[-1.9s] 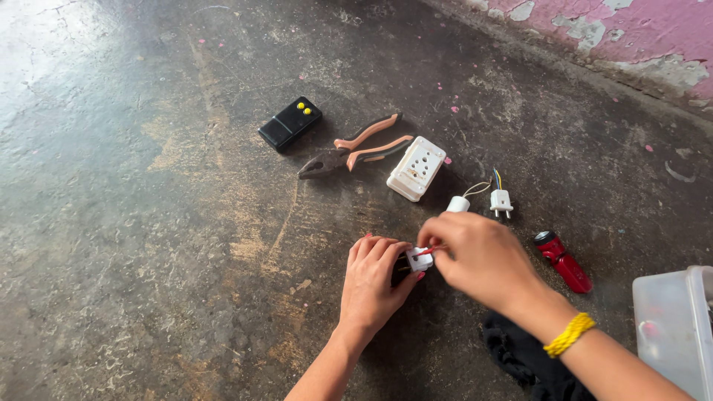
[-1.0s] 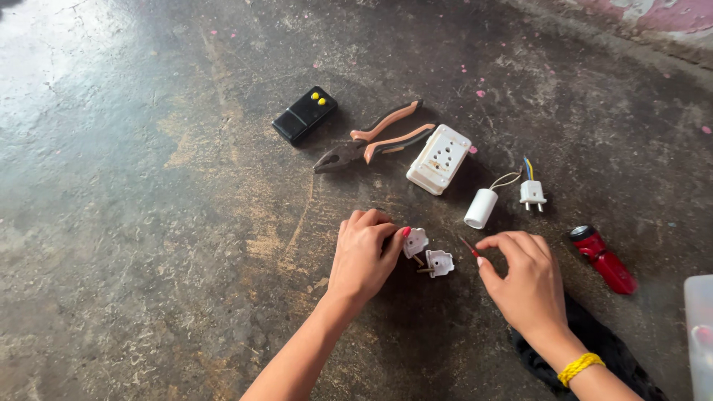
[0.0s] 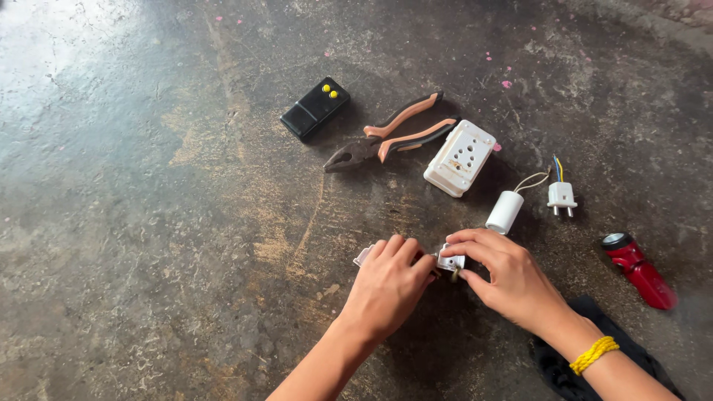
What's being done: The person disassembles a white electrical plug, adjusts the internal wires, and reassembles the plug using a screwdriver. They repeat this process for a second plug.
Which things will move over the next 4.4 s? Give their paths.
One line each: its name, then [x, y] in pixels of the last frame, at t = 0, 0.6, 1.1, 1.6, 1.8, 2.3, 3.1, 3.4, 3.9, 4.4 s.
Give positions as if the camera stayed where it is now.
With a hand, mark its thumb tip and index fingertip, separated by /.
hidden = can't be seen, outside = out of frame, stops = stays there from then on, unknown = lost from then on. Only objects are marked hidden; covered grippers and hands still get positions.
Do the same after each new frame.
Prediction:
white plug casing half: [450, 260] [457, 261] [471, 263] [490, 248] [492, 247] [462, 258] [472, 255] [472, 255] [472, 255] [466, 256]
brass plug pin: [455, 274] [488, 278] [490, 283] [493, 289] [493, 289] [493, 289] [494, 278] [494, 266] [483, 270] hidden
left hand: [432, 281]/[426, 268] [421, 266]/[420, 257] [414, 263]/[413, 250] [451, 284]/[454, 279] [455, 267]/[461, 263] [415, 239]/[414, 230] [450, 246]/[448, 233] [479, 274]/[483, 247] [473, 274]/[467, 261] [451, 260]/[449, 258]
right hand: [461, 274]/[449, 251] [481, 278]/[482, 264] [474, 279]/[469, 247] [509, 250]/[491, 240] [512, 253]/[494, 244] [472, 276]/[474, 265] [496, 279]/[491, 270] [502, 265]/[484, 262] [490, 268]/[483, 268] [467, 281]/[475, 249]

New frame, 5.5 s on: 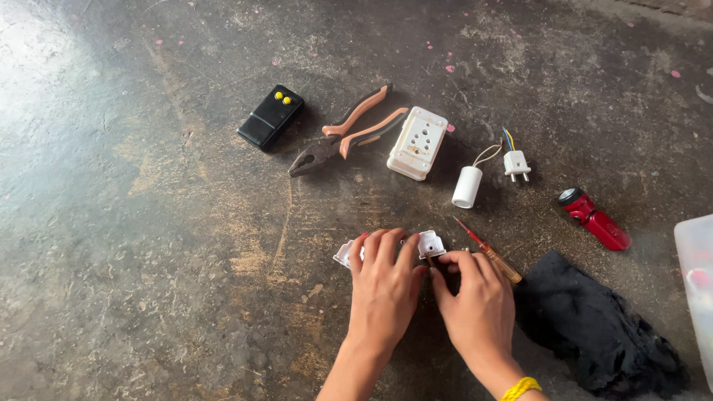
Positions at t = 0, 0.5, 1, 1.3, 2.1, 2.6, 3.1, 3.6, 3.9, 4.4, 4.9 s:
brass plug pin: [431, 262] [444, 259] [443, 261] [438, 262] [437, 267] [465, 262] [466, 260] [458, 257] [437, 261] stops
left hand: [419, 271]/[413, 234] [411, 266]/[396, 232] [419, 279]/[406, 240] [429, 294]/[419, 255] [428, 293]/[427, 252] [428, 290]/[428, 254] stops
right hand: [435, 271]/[445, 261] [447, 268]/[457, 268] [445, 266]/[450, 256] [441, 268]/[445, 259] [440, 271]/[442, 260] [470, 263]/[472, 253] [472, 262]/[475, 253] [463, 264]/[467, 248] [445, 264]/[445, 250] stops

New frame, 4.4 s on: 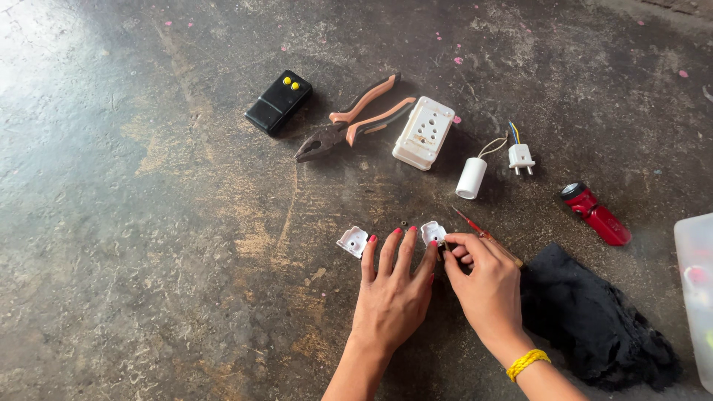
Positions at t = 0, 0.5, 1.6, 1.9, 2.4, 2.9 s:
white plug casing half: [353, 241] [353, 241] [388, 240] [440, 230] [466, 254] [469, 250]
left hand: [429, 278]/[431, 242] [429, 278]/[432, 244] [385, 254]/[373, 255] [433, 260]/[423, 240] [433, 264]/[429, 242] [422, 258]/[414, 231]
right hand: [448, 254]/[449, 237] [448, 252]/[448, 237] [445, 243]/[443, 234] [450, 246]/[444, 235] [483, 252]/[488, 235] [465, 263]/[477, 235]

